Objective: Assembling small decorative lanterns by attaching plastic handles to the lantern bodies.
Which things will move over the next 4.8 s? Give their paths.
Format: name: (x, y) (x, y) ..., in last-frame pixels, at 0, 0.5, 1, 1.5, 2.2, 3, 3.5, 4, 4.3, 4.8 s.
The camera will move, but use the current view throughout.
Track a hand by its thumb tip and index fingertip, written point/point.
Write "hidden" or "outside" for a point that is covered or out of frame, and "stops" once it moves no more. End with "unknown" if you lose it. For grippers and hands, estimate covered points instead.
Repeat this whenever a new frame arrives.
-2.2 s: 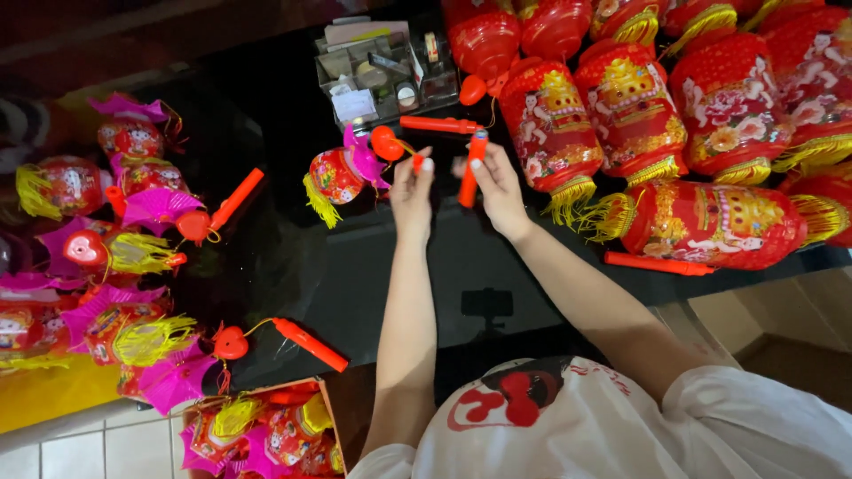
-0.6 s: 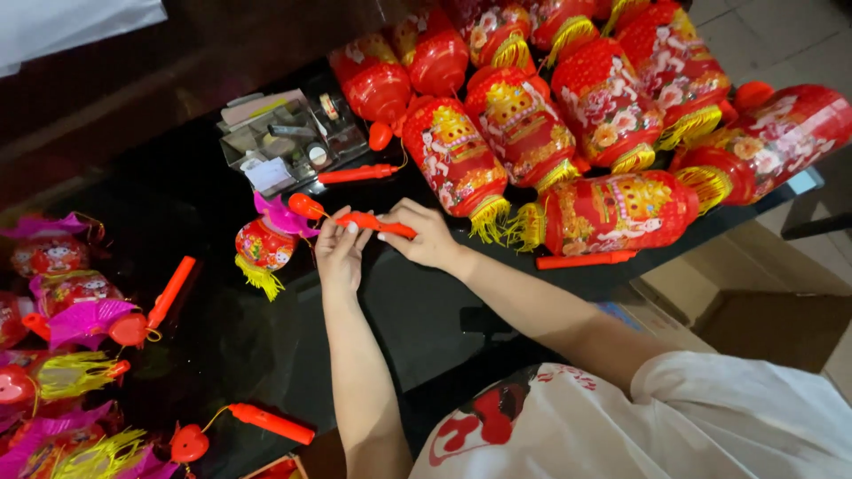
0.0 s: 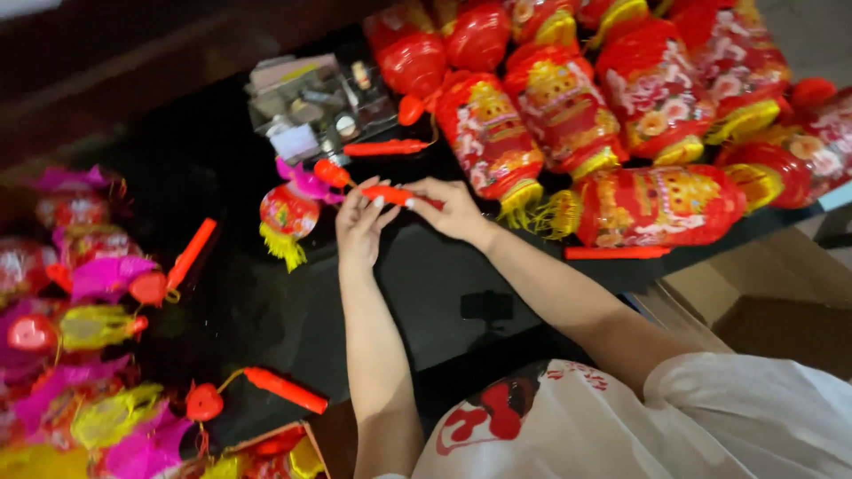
red plastic handle tube: (406, 198) (406, 198) (405, 200) (410, 199) (405, 210) (411, 205) (413, 203) (409, 214) (428, 222) (407, 225)
left hand: (380, 200)/(375, 179) (375, 196)/(373, 182) (376, 201)/(372, 185) (381, 201)/(377, 188) (398, 212)/(391, 196) (392, 209)/(385, 194) (395, 208)/(387, 190) (395, 219)/(389, 201) (400, 228)/(396, 207) (396, 235)/(390, 213)
right hand: (408, 200)/(402, 184) (404, 205)/(397, 189) (401, 207)/(398, 192) (401, 210)/(399, 194) (417, 211)/(409, 207) (411, 212)/(397, 198) (412, 213)/(405, 197) (414, 221)/(409, 213) (417, 218)/(416, 229) (415, 227)/(399, 221)

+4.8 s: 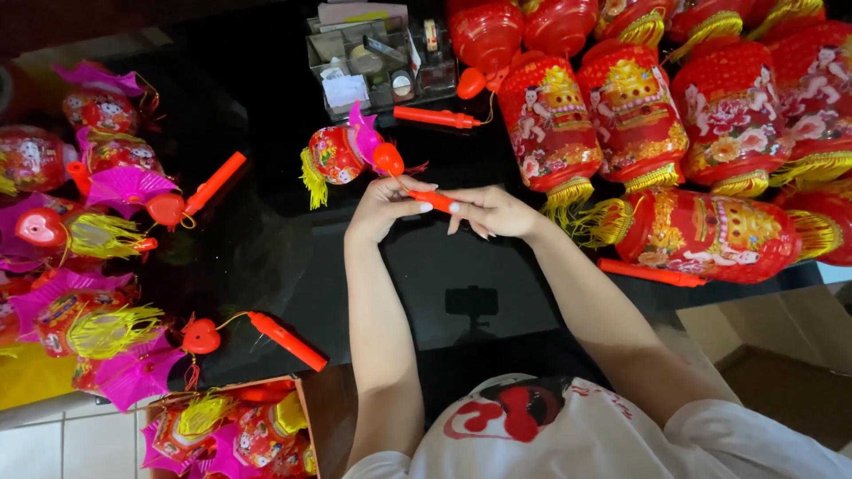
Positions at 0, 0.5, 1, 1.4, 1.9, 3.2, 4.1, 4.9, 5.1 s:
small red lantern with magenta canopy: (339, 153) (339, 153) (339, 153) (339, 153) (339, 153) (393, 159) (442, 274) (458, 298) (465, 300)
red plastic handle tube: (445, 204) (453, 206) (449, 203) (451, 204) (449, 201) (465, 200) (499, 244) (506, 293) (507, 292)
left hand: (431, 211)/(430, 187) (432, 210)/(433, 187) (432, 208)/(431, 185) (434, 208)/(433, 185) (434, 207)/(433, 185) (403, 241)/(424, 208) (395, 257)/(433, 246) (446, 296)/(448, 279) (456, 301)/(448, 271)
right hand: (453, 206)/(436, 198) (453, 198)/(441, 193) (445, 220)/(444, 194) (445, 215)/(444, 200) (443, 211)/(435, 206) (451, 208)/(451, 190) (498, 215)/(480, 219) (512, 313)/(497, 307) (509, 305)/(494, 292)

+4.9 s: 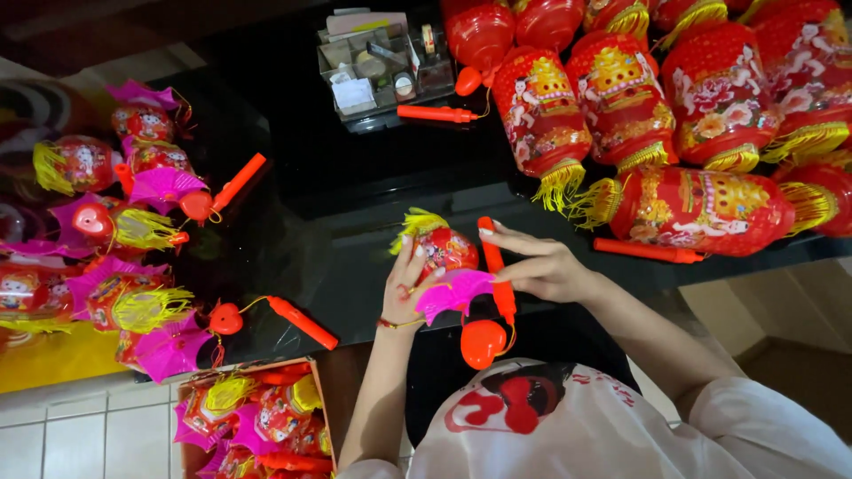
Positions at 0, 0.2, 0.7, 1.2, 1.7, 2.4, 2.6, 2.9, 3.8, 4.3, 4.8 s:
small red lantern with magenta canopy: (445, 262) (451, 263) (421, 229) (420, 217) (340, 164) stops
red plastic handle tube: (497, 266) (497, 264) (488, 213) (497, 206) (465, 193) (464, 188) (452, 196) (459, 192) (445, 277) (472, 268) (436, 193)
blue and white AA battery: hidden hidden hidden hidden hidden hidden hidden hidden (448, 231) (452, 217) (467, 126)
left hand: (448, 279)/(447, 260) (457, 283)/(448, 253) (400, 227)/(408, 223) (489, 234)/(465, 219) (443, 191)/(446, 173) (436, 193)/(432, 175) (434, 195)/(431, 176) (431, 191)/(428, 172) (426, 163)/(422, 153) (423, 161)/(424, 152) (407, 161)/(416, 162)
right hand: (503, 284)/(490, 280) (500, 277)/(486, 265) (485, 191)/(472, 199) (502, 184)/(488, 196) (481, 193)/(480, 208) (478, 201)/(481, 183) (484, 196)/(472, 202) (476, 203)/(475, 183) (449, 237)/(449, 214) (451, 247)/(457, 232) (433, 201)/(439, 185)

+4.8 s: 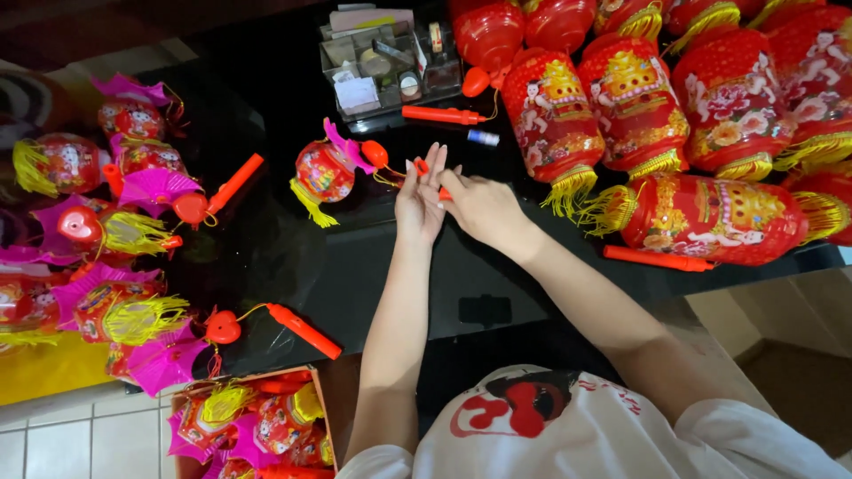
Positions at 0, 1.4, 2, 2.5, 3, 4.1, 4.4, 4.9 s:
small red lantern with magenta canopy: (328, 169) (328, 169) (328, 169) (328, 169) (328, 169) (328, 169) (328, 169) (308, 154)
red plastic handle tube: (446, 196) (445, 153) (484, 169) (464, 171) (464, 188) (437, 179) stops
blue and white AA battery: hidden hidden (433, 210) (455, 186) (479, 159) stops
left hand: (414, 161)/(424, 162) (401, 162)/(409, 164) (417, 164)/(424, 166) (400, 163)/(411, 166) (419, 162)/(429, 153) (397, 163)/(393, 145) stops
right hand: (442, 204)/(449, 188) (437, 165)/(436, 148) (462, 170)/(463, 164) (459, 178)/(465, 160) (448, 196)/(449, 170) (449, 188)/(445, 175) (447, 185)/(441, 177) (448, 188)/(449, 169)

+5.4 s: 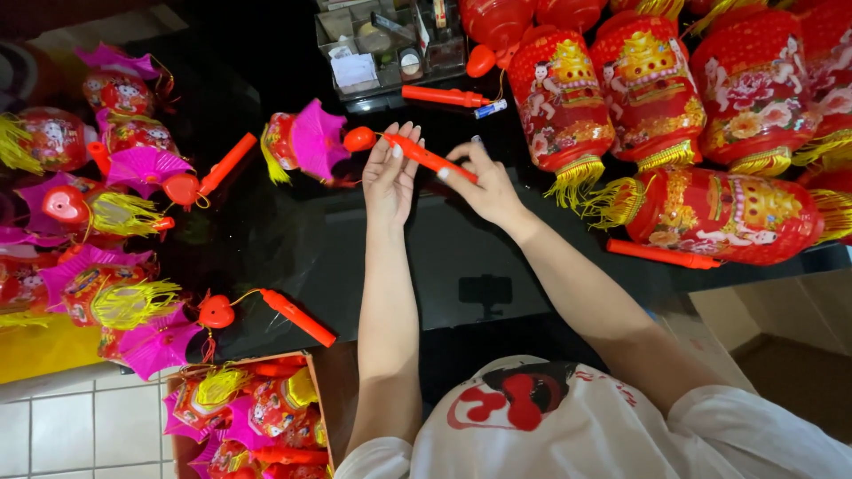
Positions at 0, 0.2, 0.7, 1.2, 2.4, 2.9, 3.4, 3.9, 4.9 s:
small red lantern with magenta canopy: (297, 140) (299, 144) (305, 145) (305, 145) (305, 145) (433, 177) (406, 300) (253, 457) outside
red plastic handle tube: (437, 162) (440, 160) (439, 161) (430, 158) (443, 160) (497, 169) (448, 247) (233, 417) (204, 439)
left hand: (401, 149)/(396, 126) (402, 150)/(398, 127) (404, 149)/(399, 128) (410, 153)/(403, 134) (415, 153)/(409, 134) (427, 279)/(400, 249) (432, 311)/(392, 272) outside (251, 355)/(195, 384)
right hand: (445, 173)/(447, 167) (444, 171)/(443, 160) (442, 174)/(448, 164) (448, 165)/(451, 183) (445, 168)/(442, 161) (512, 176)/(492, 169) (469, 240)/(438, 231) (264, 424)/(255, 411) (324, 332)/(315, 324)

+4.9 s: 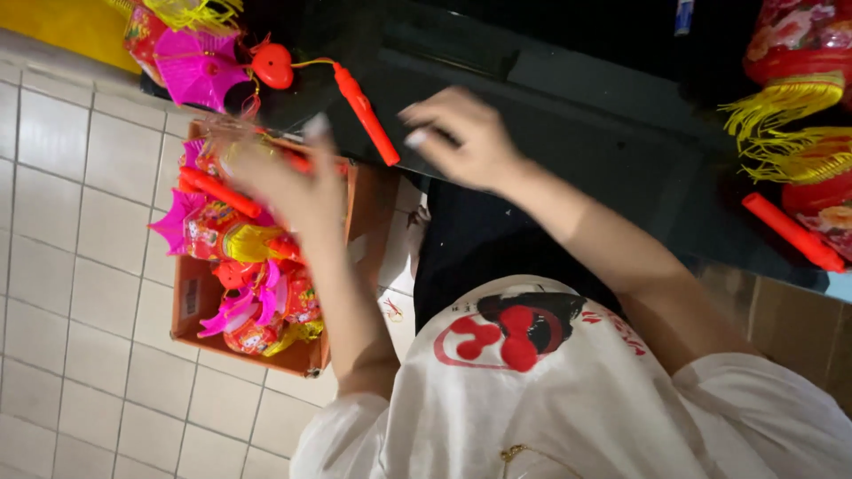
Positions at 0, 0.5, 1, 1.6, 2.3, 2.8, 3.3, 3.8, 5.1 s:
small red lantern with magenta canopy: (176, 56) (215, 65) (600, 102) (663, 53) (659, 16) (636, 2) (580, 19) outside outside
red plastic handle tube: (367, 116) (370, 131) (566, 83) (594, 21) (544, 73) (657, 63) (767, 68) (666, 5) (659, 1)
left hand: (312, 128)/(240, 129) (368, 99)/(326, 71) (576, 107)/outside (681, 1)/outside (575, 16)/(591, 27) (672, 20)/outside (651, 137)/(638, 43) (665, 17)/outside outside
right hand: (412, 138)/(406, 123) (458, 99)/(459, 67) (524, 148)/(599, 12) (630, 91)/outside (638, 43)/outside (640, 97)/(675, 42) (782, 102)/(785, 51) (680, 30)/(671, 6) (695, 25)/(681, 18)

